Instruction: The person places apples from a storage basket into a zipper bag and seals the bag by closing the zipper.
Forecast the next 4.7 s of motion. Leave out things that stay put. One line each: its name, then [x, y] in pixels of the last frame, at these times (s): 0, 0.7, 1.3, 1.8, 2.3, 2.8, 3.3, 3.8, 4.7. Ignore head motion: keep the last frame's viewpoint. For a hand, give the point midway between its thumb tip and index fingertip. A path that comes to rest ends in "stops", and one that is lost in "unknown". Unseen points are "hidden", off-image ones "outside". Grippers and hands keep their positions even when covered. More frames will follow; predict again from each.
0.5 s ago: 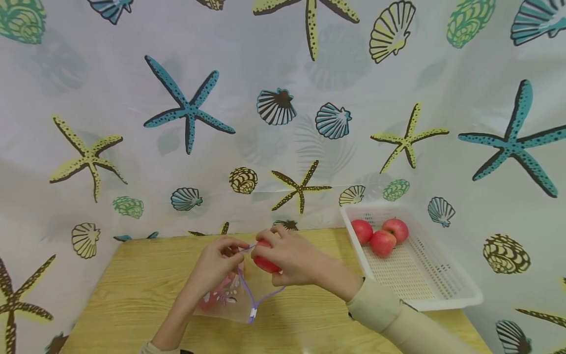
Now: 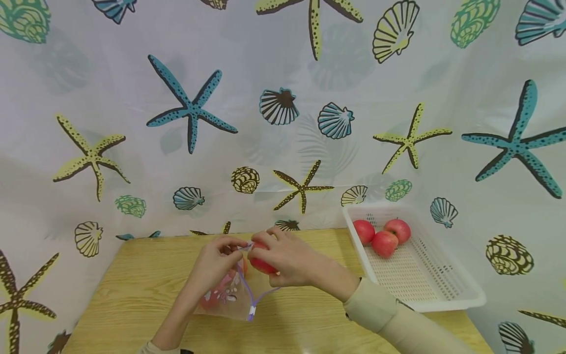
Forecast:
clear zipper bag with purple seal: [234, 292] [249, 287] stops
red apple: [263, 260] [244, 284] stops
right hand: [264, 262] [287, 246] [307, 243] [331, 235] [348, 233] [364, 230] [372, 235] [373, 237] [372, 242]

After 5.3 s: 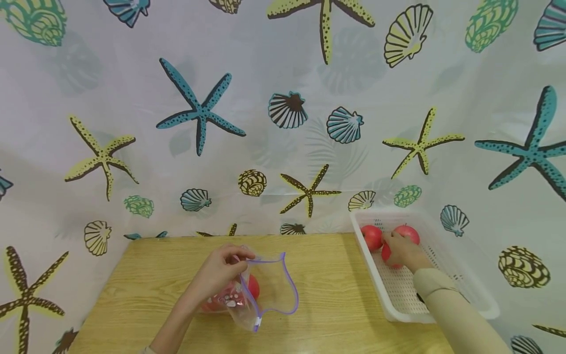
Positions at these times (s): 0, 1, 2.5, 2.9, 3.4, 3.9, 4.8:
red apple: [393, 255] [377, 239] [352, 234] [339, 237] [322, 240] [300, 253] [270, 297]
right hand: [381, 248] [372, 236] [345, 233] [334, 237] [318, 242] [296, 254] [267, 262]

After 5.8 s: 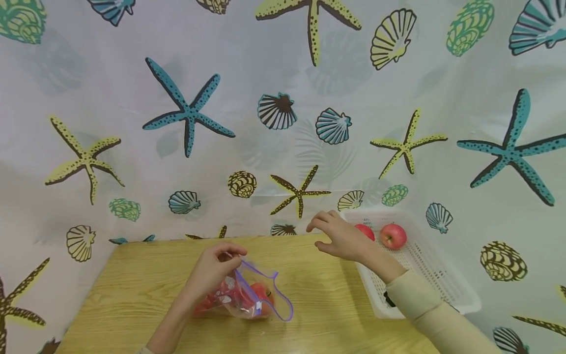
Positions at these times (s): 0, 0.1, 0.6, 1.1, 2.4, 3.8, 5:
red apple: [363, 234] [363, 234] [363, 234] [363, 234] [361, 235] [367, 249] [358, 233]
right hand: [312, 235] [314, 234] [331, 232] [343, 231] [354, 232] [357, 244] [349, 233]

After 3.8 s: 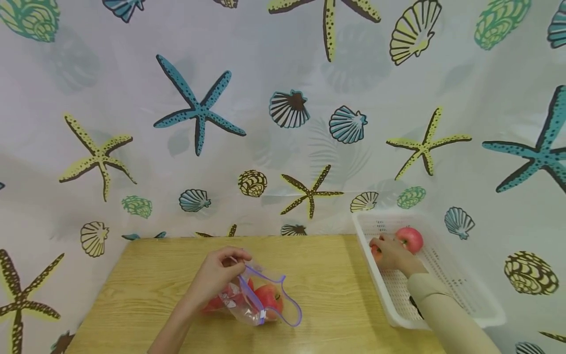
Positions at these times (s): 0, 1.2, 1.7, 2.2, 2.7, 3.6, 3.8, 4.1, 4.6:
clear zipper bag with purple seal: [250, 299] [251, 303] [252, 304] [252, 302] [249, 300] [242, 301] [241, 300] [238, 298] [242, 295]
red apple: [380, 254] [372, 237] [352, 240] [334, 246] [306, 261] [279, 268] [275, 266] [269, 273] [268, 292]
left hand: [251, 258] [255, 263] [259, 263] [260, 261] [266, 253] [264, 246] [262, 243] [255, 240] [247, 240]
right hand: [370, 247] [361, 236] [343, 240] [326, 247] [300, 262] [271, 264] [267, 262] [263, 260] [297, 244]

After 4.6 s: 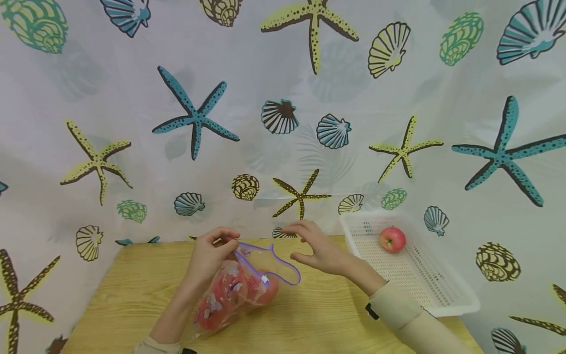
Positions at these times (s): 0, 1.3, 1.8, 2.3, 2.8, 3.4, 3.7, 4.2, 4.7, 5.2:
red apple: [393, 239] [393, 239] [391, 238] [391, 237] [391, 234] [391, 242] [388, 249] [389, 251] [386, 244] [379, 234]
right hand: [288, 240] [349, 225] [365, 225] [375, 225] [379, 230] [381, 236] [382, 252] [381, 254] [377, 247] [371, 237]

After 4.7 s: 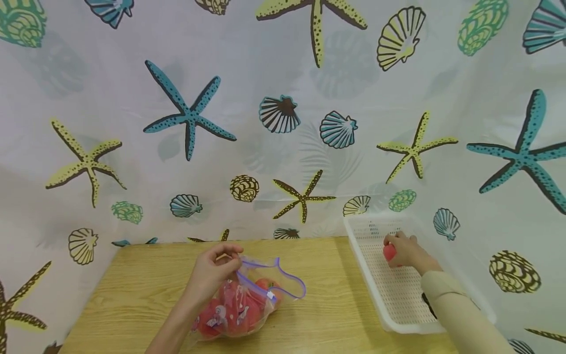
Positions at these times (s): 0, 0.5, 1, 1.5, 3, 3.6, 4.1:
red apple: [394, 252] [386, 241] [376, 237] [353, 234] [268, 276] [265, 284] [264, 283]
right hand: [384, 251] [377, 241] [368, 238] [347, 236] [265, 271] [276, 270] [278, 280]

